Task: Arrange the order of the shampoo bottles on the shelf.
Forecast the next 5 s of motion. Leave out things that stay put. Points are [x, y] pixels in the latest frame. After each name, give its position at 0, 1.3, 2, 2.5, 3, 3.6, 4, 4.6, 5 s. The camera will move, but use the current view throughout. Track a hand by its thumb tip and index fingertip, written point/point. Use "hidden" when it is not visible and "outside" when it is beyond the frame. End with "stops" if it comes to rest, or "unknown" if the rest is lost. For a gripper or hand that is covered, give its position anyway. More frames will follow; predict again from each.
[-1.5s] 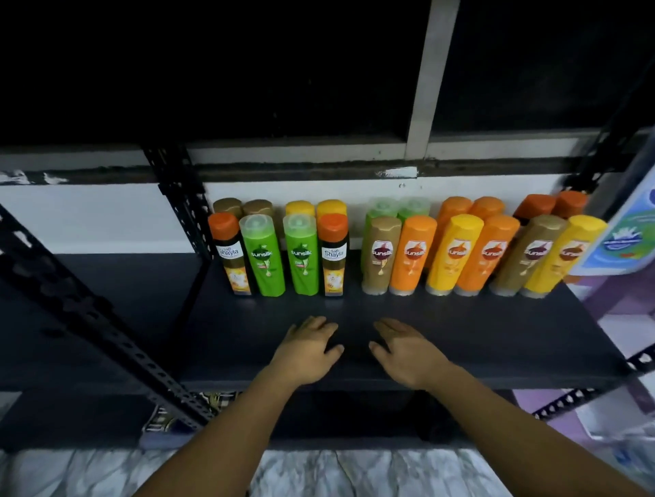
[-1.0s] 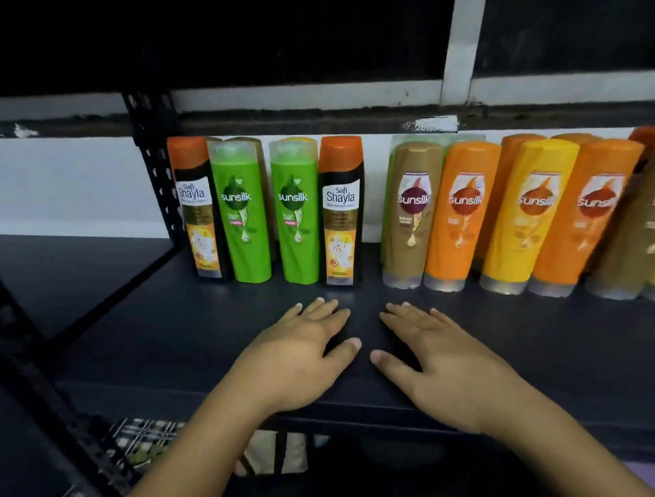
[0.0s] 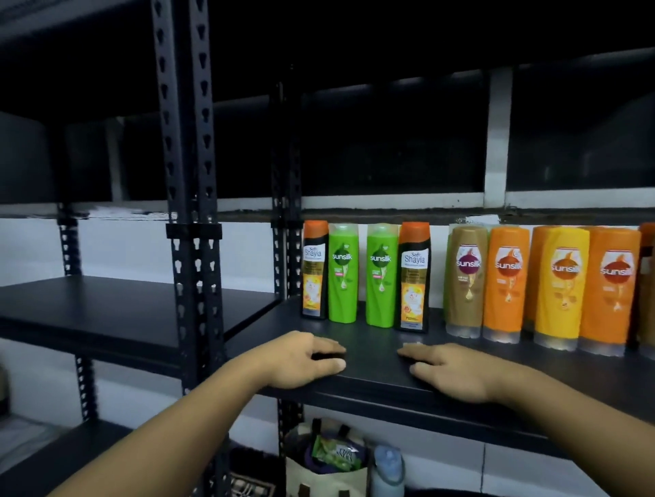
black Safi Shayla bottle with orange cap: [314, 270] [313, 273] [383, 282] [388, 281] stops
green Sunsilk bottle: [343, 274] [341, 273] [428, 286] stops
gold Sunsilk bottle: [467, 281] [467, 281] [467, 281] [467, 281] [465, 283] [475, 292] [473, 297] [382, 297] [317, 284]
left hand: [344, 362]/[347, 347] [313, 305]/[305, 290] [383, 324]/[375, 301] [386, 320]/[382, 307] [398, 336]/[385, 333] [400, 337]/[373, 340] [401, 336]/[375, 340] [355, 286]/[360, 291] [321, 309]/[319, 292]
right hand: [411, 363]/[395, 346] [332, 308]/[351, 300] [420, 323]/[437, 307] [456, 302]/[457, 291] [457, 247]/[462, 218] [463, 251]/[469, 226] [462, 293]/[477, 272] [373, 346]/[384, 323] [317, 340]/[329, 326]

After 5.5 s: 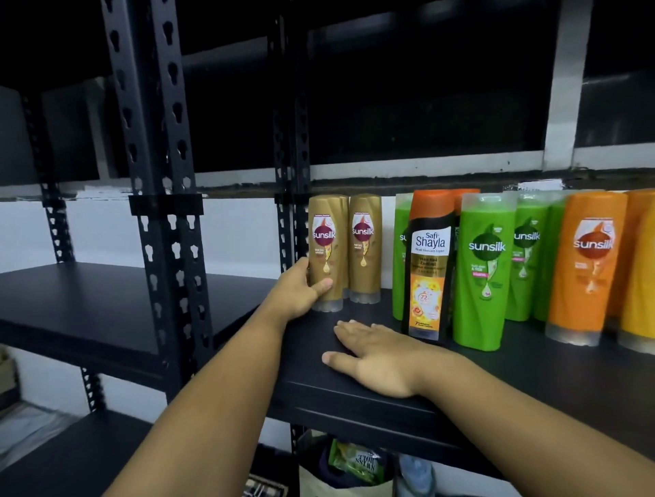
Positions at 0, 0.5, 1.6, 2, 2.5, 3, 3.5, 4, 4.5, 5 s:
left hand: [331, 282]/[323, 265] [322, 296]/[322, 266] [330, 340]/[334, 328] [338, 343]/[337, 331] [595, 422]/[573, 387] outside outside outside stops
right hand: [325, 352]/[333, 323] [324, 352]/[331, 323] [345, 338]/[350, 334] [380, 375]/[372, 356] [639, 432]/[601, 385] outside outside outside outside outside

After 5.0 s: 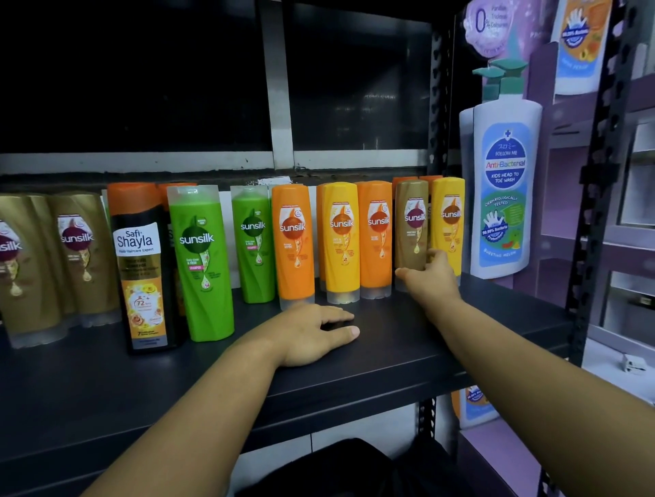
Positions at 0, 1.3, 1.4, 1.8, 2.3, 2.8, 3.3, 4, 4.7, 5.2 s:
gold Sunsilk bottle: [411, 233] [409, 236] [413, 237] [378, 263] [191, 286] [48, 289] [75, 266] stops
left hand: [359, 327]/[357, 313] [359, 327]/[358, 312] [359, 328]/[358, 312] [337, 305]/[341, 293] [156, 385]/[181, 362] outside/[15, 355] outside/[15, 351] outside/[8, 357] [18, 363]/[34, 368] [159, 297]/[121, 266]
right hand: [396, 266]/[428, 251] [395, 269]/[422, 250] [399, 270]/[424, 254] [369, 308]/[380, 275] [169, 359]/[185, 316] [19, 351]/[62, 318] [70, 321]/[95, 306] [79, 322]/[115, 298] [167, 342]/[177, 346] [195, 308]/[218, 268]

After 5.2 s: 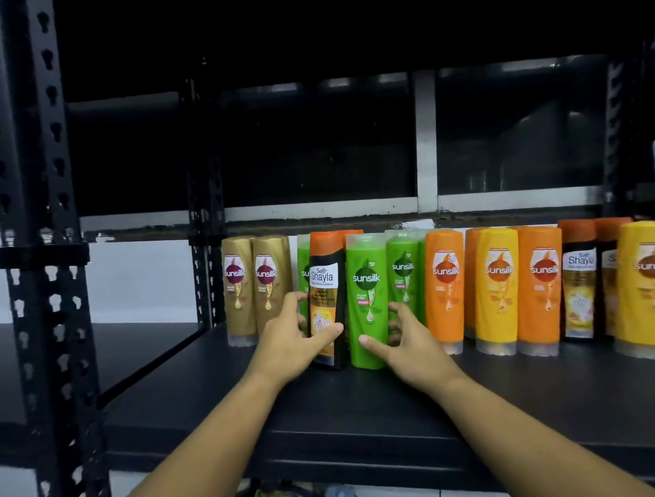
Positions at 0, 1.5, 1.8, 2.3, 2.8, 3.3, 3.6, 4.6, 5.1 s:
black Safi Shayla bottle with orange cap: [326, 298] [421, 298] [417, 298] stops
green Sunsilk bottle: [367, 299] [463, 298] [465, 298] [458, 298] stops
green Sunsilk bottle: [303, 268] [303, 268] [303, 268] [303, 268] [303, 268] [303, 268] [316, 291] [313, 297] [312, 299]
black Safi Shayla bottle with orange cap: [347, 246] [347, 246] [347, 246] [347, 246] [347, 246] [347, 246] [349, 286] [347, 293] [348, 295]
left hand: [337, 325]/[309, 296] [426, 336]/[409, 318] [419, 339]/[404, 326] [400, 378]/[386, 354] [351, 387]/[336, 364] [309, 341]/[301, 329] [318, 313]/[300, 283] [320, 336]/[310, 308] [316, 340]/[297, 318]
right hand: [364, 340]/[382, 306] [458, 338]/[478, 309] [456, 328]/[482, 306] [416, 374]/[420, 370] [410, 395]/[401, 374] [326, 340]/[339, 305] [328, 315]/[365, 279] [335, 325]/[349, 306] [338, 329]/[354, 314]

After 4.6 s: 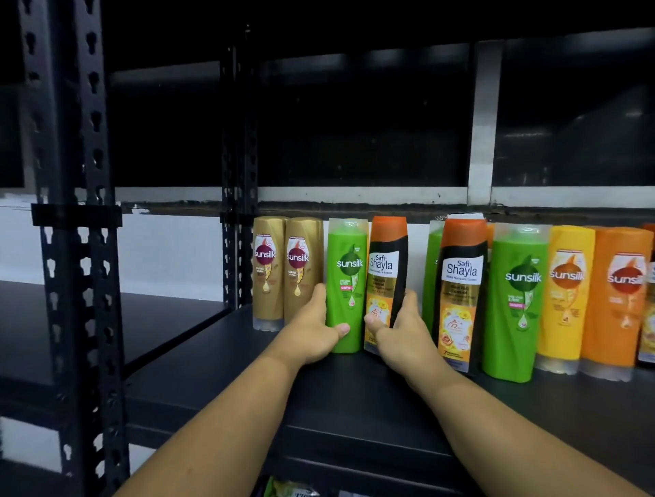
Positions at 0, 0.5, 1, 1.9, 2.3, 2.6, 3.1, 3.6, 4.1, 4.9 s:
green Sunsilk bottle: [346, 286] [345, 287] [392, 304] [477, 308] stops
black Safi Shayla bottle with orange cap: [385, 285] [386, 287] [450, 307] [547, 313] stops
yellow Sunsilk bottle: [565, 299] [565, 299] [565, 299] [565, 299] [577, 287] [574, 285] [567, 286] [564, 290] [583, 294] [592, 346]
left hand: [351, 328]/[341, 297] [346, 331]/[328, 306] [394, 361]/[376, 314] [461, 391]/[437, 362] [458, 392]/[429, 358] [459, 392]/[432, 359] [460, 394]/[431, 361] [459, 394]/[435, 361] [458, 393]/[434, 361] [453, 386]/[438, 368]
right hand: [368, 318]/[385, 299] [372, 322]/[391, 308] [428, 353]/[443, 319] [612, 330]/[621, 313] [567, 324]/[588, 312] [552, 333]/[561, 321] [556, 338]/[581, 318] [537, 337]/[561, 323] [561, 335]/[589, 311] [588, 409]/[590, 357]

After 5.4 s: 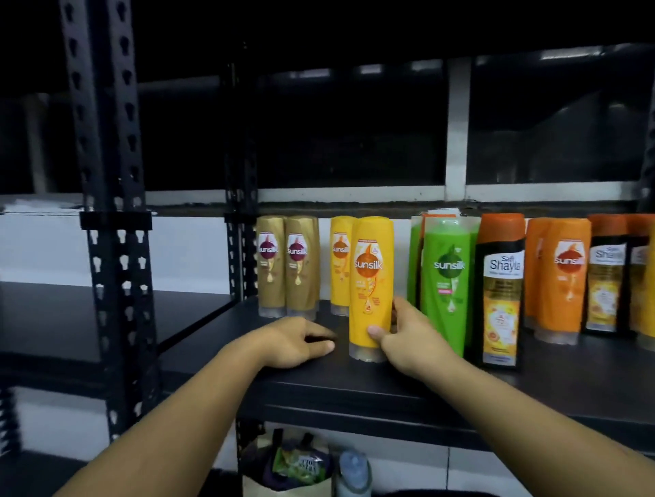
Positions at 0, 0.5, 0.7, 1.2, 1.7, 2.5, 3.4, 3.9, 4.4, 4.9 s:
yellow Sunsilk bottle: [372, 288] [348, 273] [345, 270] [341, 270] stops
yellow Sunsilk bottle: [649, 292] [649, 292] [649, 292] [649, 292] [649, 292] [649, 292] [649, 292] outside outside outside
left hand: [335, 343]/[336, 336] [320, 337]/[317, 326] [320, 337]/[316, 325] [318, 338]/[314, 325] [315, 338]/[311, 326] [437, 388]/[439, 379] outside/[622, 361] outside/[622, 362] outside/[626, 362] outside/[624, 364]
right hand: [368, 327]/[375, 304] [345, 302]/[359, 289] [344, 304]/[356, 289] [343, 309]/[352, 295] [347, 311]/[353, 299] [480, 398]/[455, 371] [649, 361]/outside [649, 333]/outside [648, 324]/outside [649, 331]/outside

